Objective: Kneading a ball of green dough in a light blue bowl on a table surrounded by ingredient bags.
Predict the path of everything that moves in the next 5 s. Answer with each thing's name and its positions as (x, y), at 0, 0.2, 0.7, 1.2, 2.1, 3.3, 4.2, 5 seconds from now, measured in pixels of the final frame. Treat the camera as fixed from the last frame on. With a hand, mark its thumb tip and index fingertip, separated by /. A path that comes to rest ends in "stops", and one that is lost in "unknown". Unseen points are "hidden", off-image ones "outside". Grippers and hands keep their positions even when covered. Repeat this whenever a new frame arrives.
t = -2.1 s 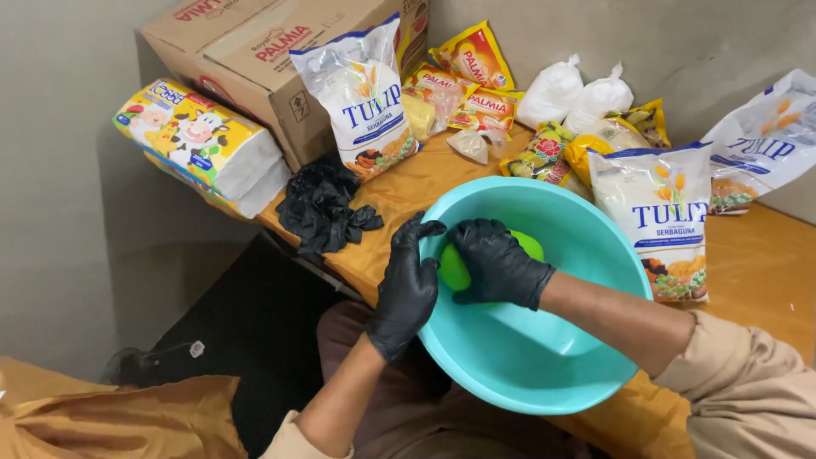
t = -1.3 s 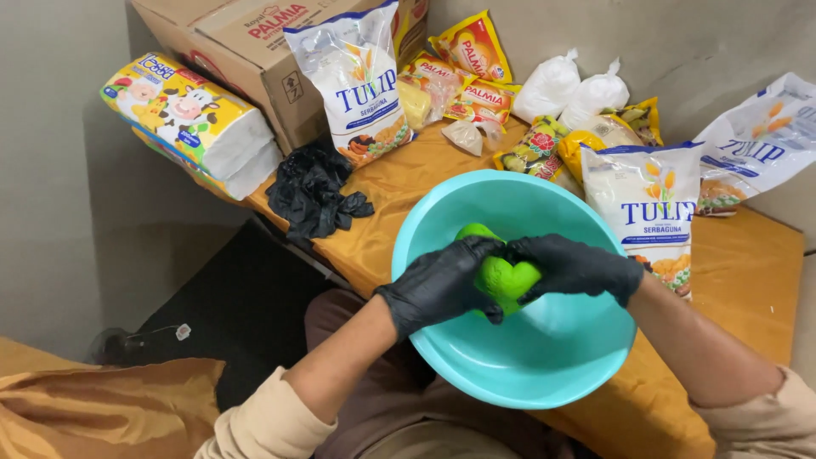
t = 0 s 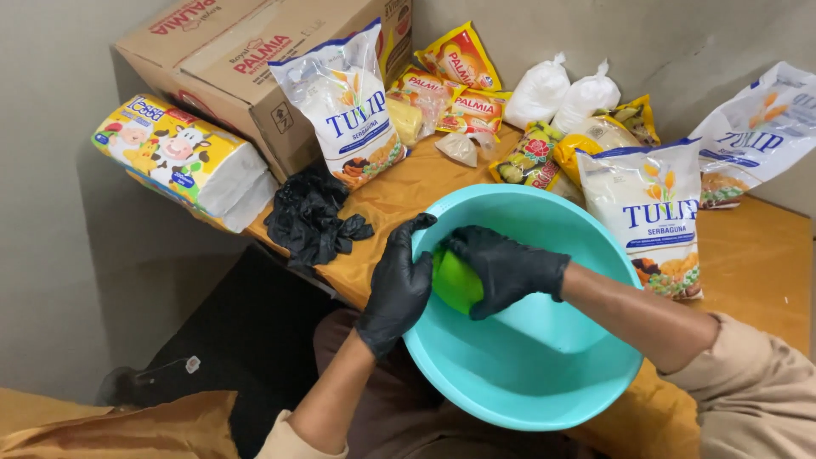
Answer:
ball of green dough: (462, 278) (478, 276) (504, 258) (498, 277) (495, 273) (489, 273) (489, 273) (479, 265)
left hand: (425, 250)/(429, 220) (418, 252)/(427, 214) (427, 244)/(437, 210) (497, 272)/(483, 259) (503, 342)/(529, 255) (527, 271)/(518, 230) (489, 324)/(496, 302) (534, 319)/(544, 252)
right hand: (471, 323)/(448, 243) (456, 325)/(435, 260) (512, 298)/(529, 257) (506, 293)/(501, 243) (614, 359)/(586, 354) (624, 358)/(604, 371) (620, 356)/(598, 371) (611, 353)/(601, 373)

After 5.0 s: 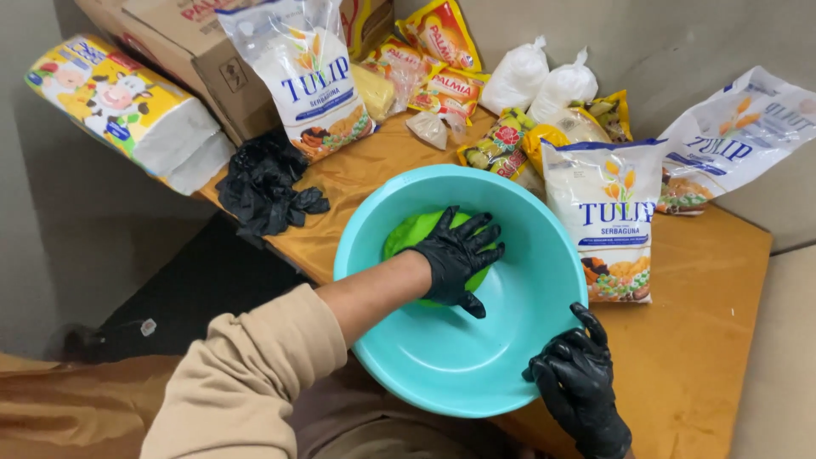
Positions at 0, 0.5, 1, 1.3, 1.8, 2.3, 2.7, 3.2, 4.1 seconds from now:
left hand: (483, 314)/(504, 248) (502, 281)/(490, 255) (390, 210)/(430, 212) (395, 203)/(428, 227) (454, 198)/(448, 219) (427, 188)/(435, 190) (352, 251)/(384, 210) (352, 243)/(377, 206) (355, 257)/(382, 204)
right hand: (542, 355)/(532, 374) (541, 358)/(531, 377) (519, 306)/(505, 274) (488, 249)/(468, 238) (470, 238)/(455, 239) (435, 231)/(426, 222) (405, 277)/(404, 250) (393, 299)/(396, 283) (436, 324)/(390, 243)

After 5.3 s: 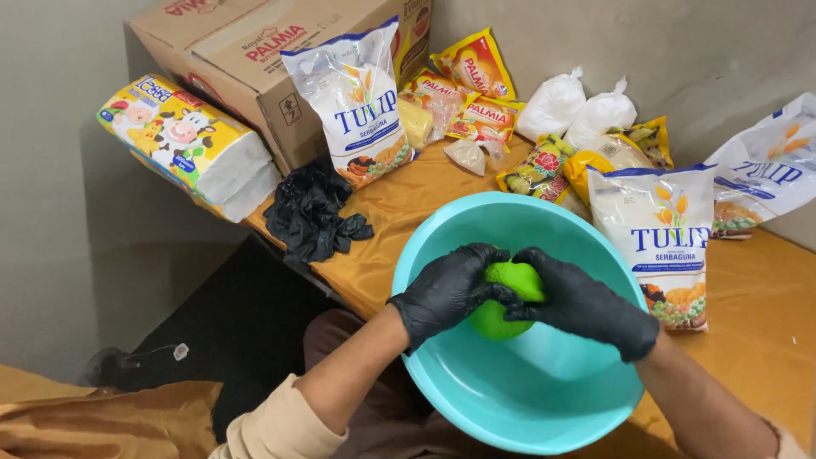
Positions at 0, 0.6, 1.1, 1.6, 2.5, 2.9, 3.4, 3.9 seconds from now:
ball of green dough: (505, 298) (491, 300) (491, 294) (497, 291) (478, 294) (489, 289) (481, 287) (481, 291)
left hand: (514, 291)/(509, 258) (504, 270)/(479, 261) (493, 383)/(498, 299) (504, 307)/(502, 284) (494, 367)/(500, 277) (512, 329)/(512, 278) (497, 339)/(487, 304) (521, 379)/(506, 318)
right hand: (503, 318)/(506, 260) (525, 337)/(503, 270) (569, 329)/(550, 260) (566, 279)/(542, 263) (555, 269)/(547, 254) (553, 275)/(538, 261) (531, 319)/(520, 310) (514, 295)/(495, 274)

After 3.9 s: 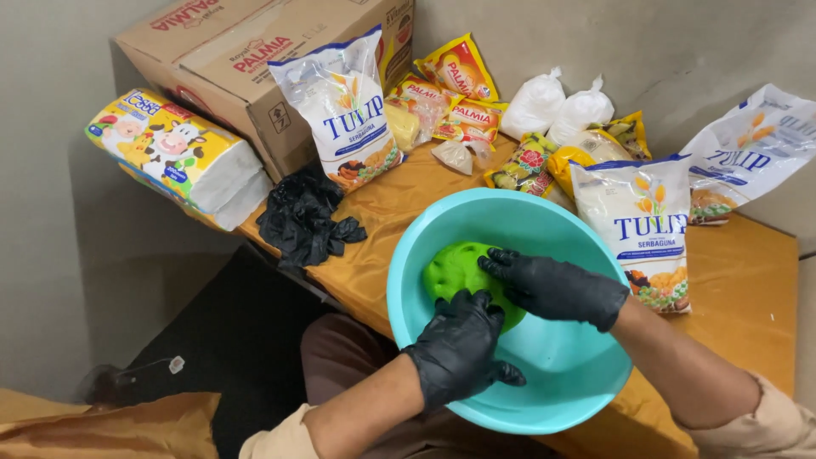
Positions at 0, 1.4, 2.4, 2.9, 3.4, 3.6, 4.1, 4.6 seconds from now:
ball of green dough: (473, 286) (496, 287) (484, 287) (485, 285) (477, 288) (480, 291) (506, 257) (502, 283)
light blue plastic bowl: (509, 311) (519, 308) (521, 310) (521, 310) (523, 312) (525, 318) (524, 317) (515, 315)
left hand: (516, 369)/(499, 311) (447, 296)/(450, 290) (479, 278)/(462, 261) (485, 293)/(476, 257) (428, 281)/(427, 230) (423, 294)/(428, 237) (417, 295)/(421, 246) (513, 335)/(523, 272)
right hand: (505, 288)/(486, 269) (506, 325)/(495, 267) (497, 305)/(494, 281) (495, 272)/(484, 258) (455, 333)/(443, 250) (447, 323)/(447, 265) (494, 213)/(498, 213) (521, 259)/(523, 237)

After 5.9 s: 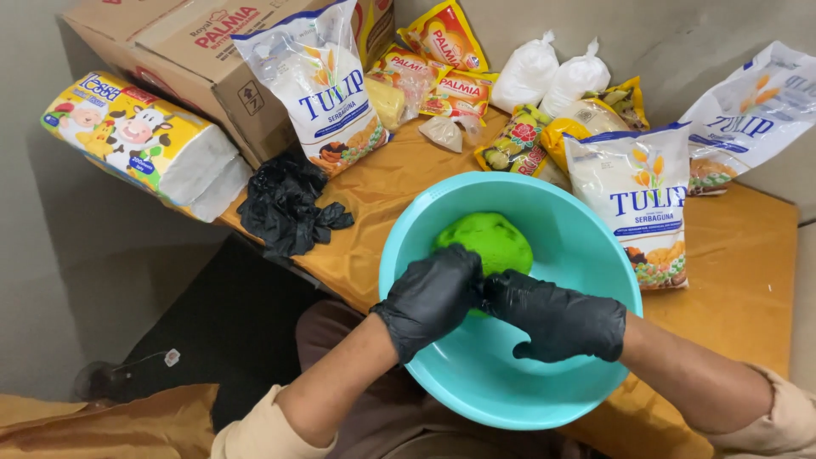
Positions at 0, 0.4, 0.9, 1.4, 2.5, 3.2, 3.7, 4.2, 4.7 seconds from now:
ball of green dough: (485, 258) (480, 265) (485, 264) (481, 268) (467, 291) (474, 287) (470, 264) (482, 267) (481, 264)
light blue plastic bowl: (510, 301) (510, 301) (510, 301) (510, 301) (510, 301) (516, 315) (510, 321) (504, 307) (504, 307)
left hand: (471, 297)/(474, 272) (469, 343)/(456, 324) (483, 333)/(481, 286) (531, 280)/(519, 242) (476, 229)/(465, 217) (441, 230)/(443, 198) (437, 224)/(439, 193) (484, 292)/(483, 264) (490, 286)/(478, 261)
right hand: (505, 355)/(480, 295) (523, 345)/(498, 293) (531, 273)/(510, 258) (533, 218)/(518, 202) (499, 251)/(490, 239) (481, 315)/(478, 256) (509, 301)/(482, 251) (515, 276)/(503, 252) (525, 332)/(500, 288)

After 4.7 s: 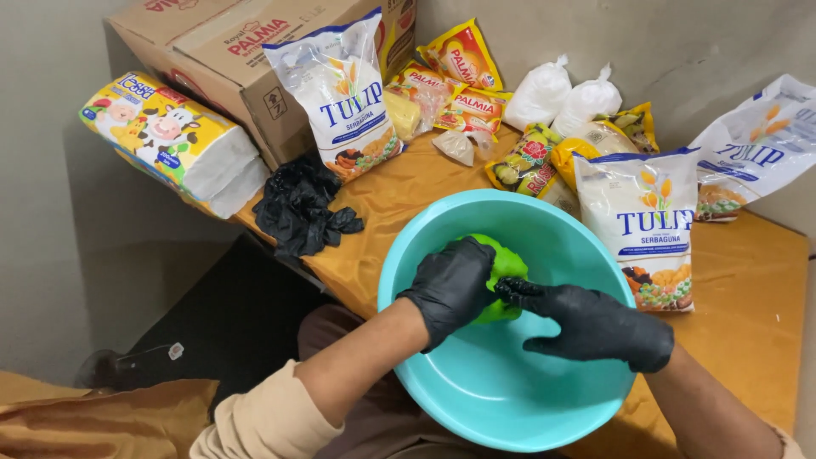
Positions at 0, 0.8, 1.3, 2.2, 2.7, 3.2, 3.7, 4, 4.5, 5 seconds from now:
ball of green dough: (487, 277) (463, 265) (471, 272) (465, 279) (459, 285) (501, 265) (478, 278) (489, 281) stops
left hand: (495, 299)/(484, 273) (531, 286)/(525, 280) (481, 270)/(474, 270) (415, 260)/(408, 227) (406, 276)/(408, 228) (402, 277)/(421, 220) (461, 277)/(461, 238) (475, 296)/(481, 249) (497, 272)/(485, 232) (506, 298)/(522, 258)
right hand: (528, 347)/(505, 301) (545, 249)/(531, 236) (540, 259)/(524, 247) (497, 315)/(503, 298) (452, 311)/(432, 257) (507, 279)/(522, 235) (504, 300)/(500, 257) (509, 312)/(516, 272) (489, 297)/(490, 283) (540, 260)/(528, 248)

